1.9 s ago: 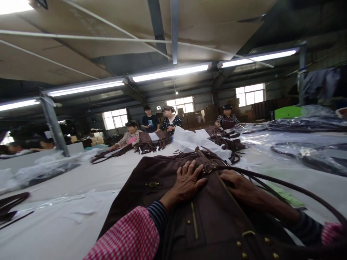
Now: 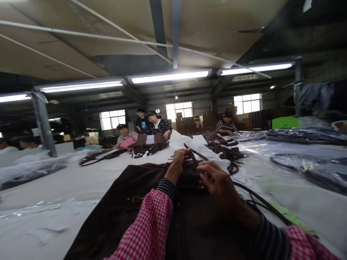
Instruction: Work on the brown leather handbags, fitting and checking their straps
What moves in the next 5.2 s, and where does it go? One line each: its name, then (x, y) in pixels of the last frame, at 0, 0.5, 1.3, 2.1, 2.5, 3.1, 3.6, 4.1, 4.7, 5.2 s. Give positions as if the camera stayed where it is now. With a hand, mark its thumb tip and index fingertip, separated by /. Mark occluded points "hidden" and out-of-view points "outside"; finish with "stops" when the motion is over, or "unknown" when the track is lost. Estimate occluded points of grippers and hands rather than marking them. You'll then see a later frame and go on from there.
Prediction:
brown leather handbag: (182, 215) (185, 212) (185, 229) (184, 218) (186, 221) (183, 224) (190, 245) outside (194, 256) (181, 235)
left hand: (191, 147)/(191, 153) (189, 144)/(190, 150) (188, 144)/(187, 151) (186, 139)/(188, 146) (190, 143)/(191, 151) (188, 145)/(186, 146) (224, 195)/(237, 199) (217, 221)/(235, 218) (186, 227)/(204, 229) (189, 213)/(187, 226)
right hand: (202, 175)/(196, 170) (194, 155)/(193, 156) (236, 205)/(244, 212) (190, 149)/(187, 147) (199, 150)/(196, 150) (214, 175)/(208, 172) (227, 204)/(222, 200) (225, 207)/(219, 201) (226, 200)/(218, 201) (190, 192)/(188, 191)

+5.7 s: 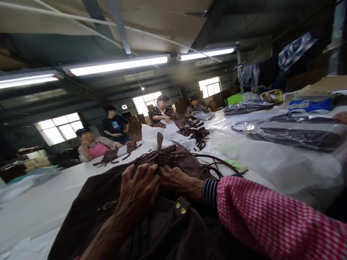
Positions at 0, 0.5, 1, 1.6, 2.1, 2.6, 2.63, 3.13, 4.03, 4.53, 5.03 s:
brown leather handbag: (152, 213) (156, 227) (161, 217) (151, 214) (146, 207) (152, 202) (152, 201) (159, 218) (153, 221) (154, 217) (155, 218)
left hand: (158, 183)/(161, 184) (159, 187)/(156, 188) (160, 191)/(159, 194) (162, 188)/(164, 188) (161, 188)/(168, 187) (161, 184)/(165, 186) (160, 184)/(165, 186) (161, 185)/(161, 186) (141, 188)/(146, 195) (146, 205)/(159, 194) (152, 202)/(160, 195)
right hand: (164, 183)/(164, 184) (168, 181)/(165, 183) (171, 182)/(168, 187) (166, 185)/(163, 187) (173, 187)/(166, 185) (236, 158)/(230, 157) (236, 160)/(229, 158) (234, 159)/(235, 164) (165, 170)/(165, 174) (170, 171)/(169, 171) (169, 171)/(168, 172)

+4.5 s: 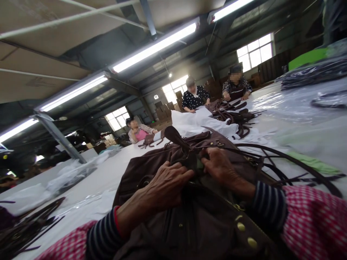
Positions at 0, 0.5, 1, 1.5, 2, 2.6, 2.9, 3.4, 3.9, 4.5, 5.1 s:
brown leather handbag: (187, 204) (188, 205) (187, 202) (187, 203) (187, 201) (187, 200) (187, 199) (187, 199) (188, 208) (188, 214) (190, 218)
left hand: (178, 191)/(191, 183) (184, 189)/(193, 183) (193, 183)/(198, 181) (189, 184)/(198, 178) (186, 179)/(196, 180) (186, 179)/(196, 181) (185, 181)/(194, 185) (192, 171)/(194, 176) (192, 175)/(192, 178) (189, 176)/(194, 180) (183, 189)/(191, 197)
right hand: (202, 159)/(201, 159) (202, 159)/(200, 159) (201, 158)/(200, 160) (201, 158)/(199, 160) (200, 157)/(199, 159) (201, 156)/(199, 158) (200, 157)/(199, 159) (199, 167)/(199, 169) (198, 172)/(201, 174) (195, 172)/(194, 173) (211, 196)/(211, 194)

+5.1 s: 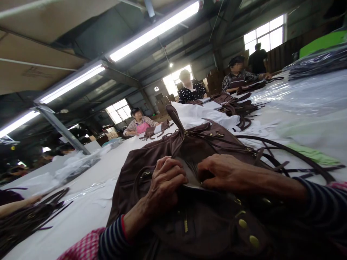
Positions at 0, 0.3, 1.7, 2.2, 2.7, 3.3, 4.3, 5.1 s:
brown leather handbag: (187, 204) (186, 206) (181, 184) (184, 169) (183, 173) (182, 178) (183, 182) (182, 181)
left hand: (181, 178)/(189, 185) (178, 180)/(186, 187) (185, 159)/(190, 149) (188, 155)/(191, 159) unknown
right hand: (208, 185)/(208, 183) (210, 188)/(211, 187) (193, 157)/(192, 156) (196, 159)/(194, 155) (326, 150)/(322, 154) (302, 166)/(290, 164) (290, 165)/(288, 168) (299, 166)/(293, 167)

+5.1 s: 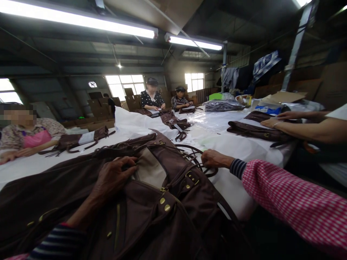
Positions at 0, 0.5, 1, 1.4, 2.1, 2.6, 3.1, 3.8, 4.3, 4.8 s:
brown leather handbag: (120, 202) (121, 202) (121, 205) (121, 197) (122, 197) (122, 196) (122, 199) (131, 222) stops
right hand: (207, 165)/(205, 166) (214, 150)/(209, 150) (233, 143)/(230, 141) (232, 149)/(227, 150) (213, 157)/(211, 157) (217, 156)/(215, 157) (217, 155)/(216, 156) (188, 156)/(193, 157) (155, 171)/(155, 174) (153, 171)/(153, 173)

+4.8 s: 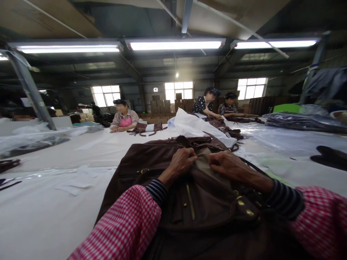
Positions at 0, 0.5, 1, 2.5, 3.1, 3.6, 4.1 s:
brown leather handbag: (192, 201) (186, 185) (191, 196) (189, 196) (188, 191) (188, 192) (189, 194)
left hand: (196, 158)/(196, 159) (197, 159)/(194, 161) (195, 157)/(194, 160) (194, 166)/(197, 167) (196, 166)/(200, 163) (194, 160)/(198, 158) (200, 164)/(199, 156)
right hand: (213, 166)/(213, 169) (203, 163)/(200, 164) (200, 162)/(205, 171) (201, 165)/(200, 170) unknown

